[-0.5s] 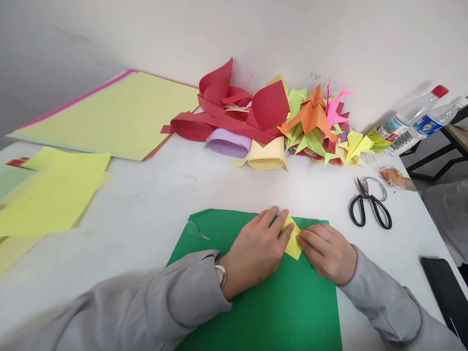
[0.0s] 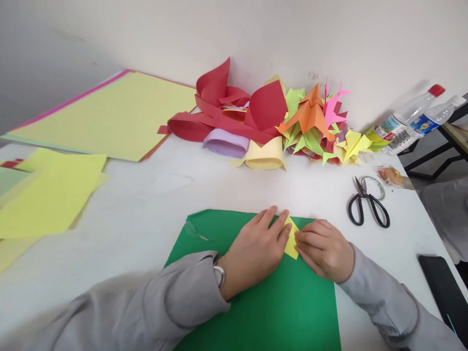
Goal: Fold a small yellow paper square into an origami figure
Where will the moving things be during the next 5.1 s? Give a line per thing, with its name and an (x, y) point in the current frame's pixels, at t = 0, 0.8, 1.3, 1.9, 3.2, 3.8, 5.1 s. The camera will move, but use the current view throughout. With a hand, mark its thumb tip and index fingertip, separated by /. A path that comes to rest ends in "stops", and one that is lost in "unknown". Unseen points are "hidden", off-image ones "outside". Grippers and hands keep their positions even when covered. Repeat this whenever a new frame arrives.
left hand: (283, 236)/(290, 226) (283, 236)/(289, 223) (283, 236)/(290, 224) (282, 236)/(290, 219) (283, 237)/(290, 219) (284, 237)/(293, 221) (297, 231)/(288, 216)
right hand: (297, 246)/(296, 249) (295, 247)/(293, 243) (297, 246)/(292, 244) (297, 247)/(293, 243) (288, 262)/(289, 240) (292, 259)/(294, 248) (303, 233)/(299, 222)

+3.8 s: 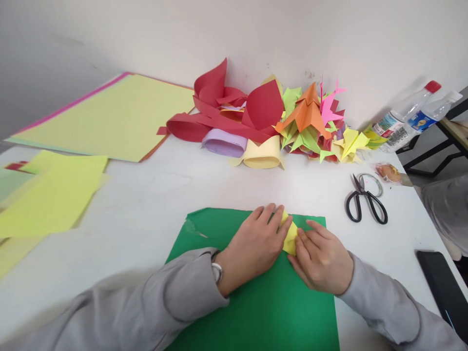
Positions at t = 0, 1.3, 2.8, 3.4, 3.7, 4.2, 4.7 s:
small folded yellow paper: (290, 236) (292, 234) (294, 229) (295, 230) (294, 230) (291, 226) (289, 219)
left hand: (282, 234)/(291, 219) (294, 228)/(285, 213) (290, 230)/(298, 235) (291, 231)/(297, 234) (291, 233)/(296, 236) (289, 234)/(293, 240) (286, 231)/(293, 237)
right hand: (290, 256)/(292, 245) (300, 230)/(297, 219) (301, 233)/(293, 229) (299, 234)/(292, 229) (300, 233)/(291, 229) (299, 234)/(288, 226) (295, 235)/(286, 220)

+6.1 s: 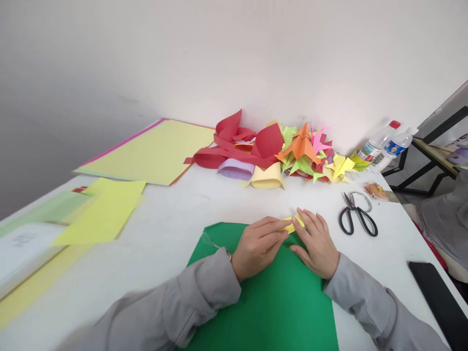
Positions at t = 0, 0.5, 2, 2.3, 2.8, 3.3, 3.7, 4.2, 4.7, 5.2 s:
small folded yellow paper: (292, 223) (293, 237) (295, 230) (295, 230) (296, 239) stops
left hand: (287, 237)/(292, 239) (291, 241)/(296, 241) (283, 237)/(305, 238) (285, 238)/(304, 237) (290, 242)/(298, 241) stops
right hand: (292, 243)/(290, 219) (299, 238)/(293, 234) (304, 238)/(297, 236) (304, 238)/(296, 236) (304, 241)/(296, 242) (301, 243)/(293, 245) stops

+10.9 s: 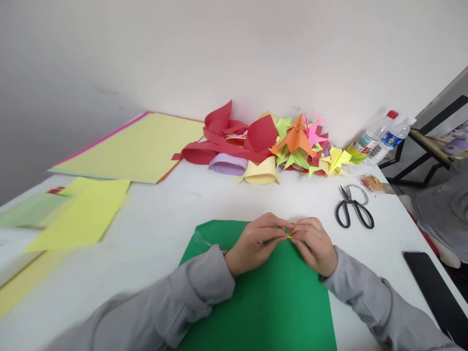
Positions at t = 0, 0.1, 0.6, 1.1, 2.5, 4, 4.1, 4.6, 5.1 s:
small folded yellow paper: (289, 236) (289, 237) (288, 236) (289, 236) (288, 236) (294, 246) stops
left hand: (285, 237)/(291, 241) (285, 236)/(291, 242) (284, 236)/(289, 241) (284, 236)/(288, 240) (287, 238)/(289, 238) (289, 225)/(284, 237) (286, 219)/(284, 235) (291, 227)/(286, 227) (287, 224)/(282, 220)
right hand: (295, 239)/(288, 241) (296, 241)/(288, 242) (295, 239)/(288, 239) (294, 241)/(289, 239) (295, 238)/(289, 238) (289, 230)/(290, 237) (290, 230)/(291, 237) (288, 231)/(289, 238) (286, 235)/(290, 240)

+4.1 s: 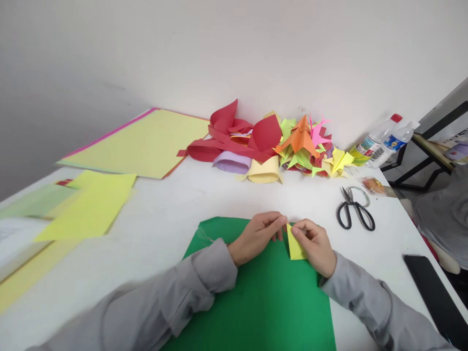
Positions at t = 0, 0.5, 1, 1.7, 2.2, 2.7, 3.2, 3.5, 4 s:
small folded yellow paper: (295, 244) (295, 246) (293, 243) (290, 235) (292, 233) (291, 240) (290, 224) (297, 215) (293, 233)
left hand: (289, 218)/(286, 234) (293, 226)/(288, 226) (289, 223)/(285, 219) (283, 213)/(279, 209) (289, 222)/(285, 220) (292, 227)/(286, 237) (285, 211)/(281, 220) (290, 217)/(285, 220) (294, 228)/(294, 229)
right hand: (293, 229)/(292, 236) (291, 230)/(291, 237) (288, 234)/(291, 239) (295, 226)/(294, 238) (297, 225)/(297, 234) (294, 227)/(293, 235) (301, 219)/(301, 231) (303, 218)/(305, 221) (298, 227)/(295, 225)

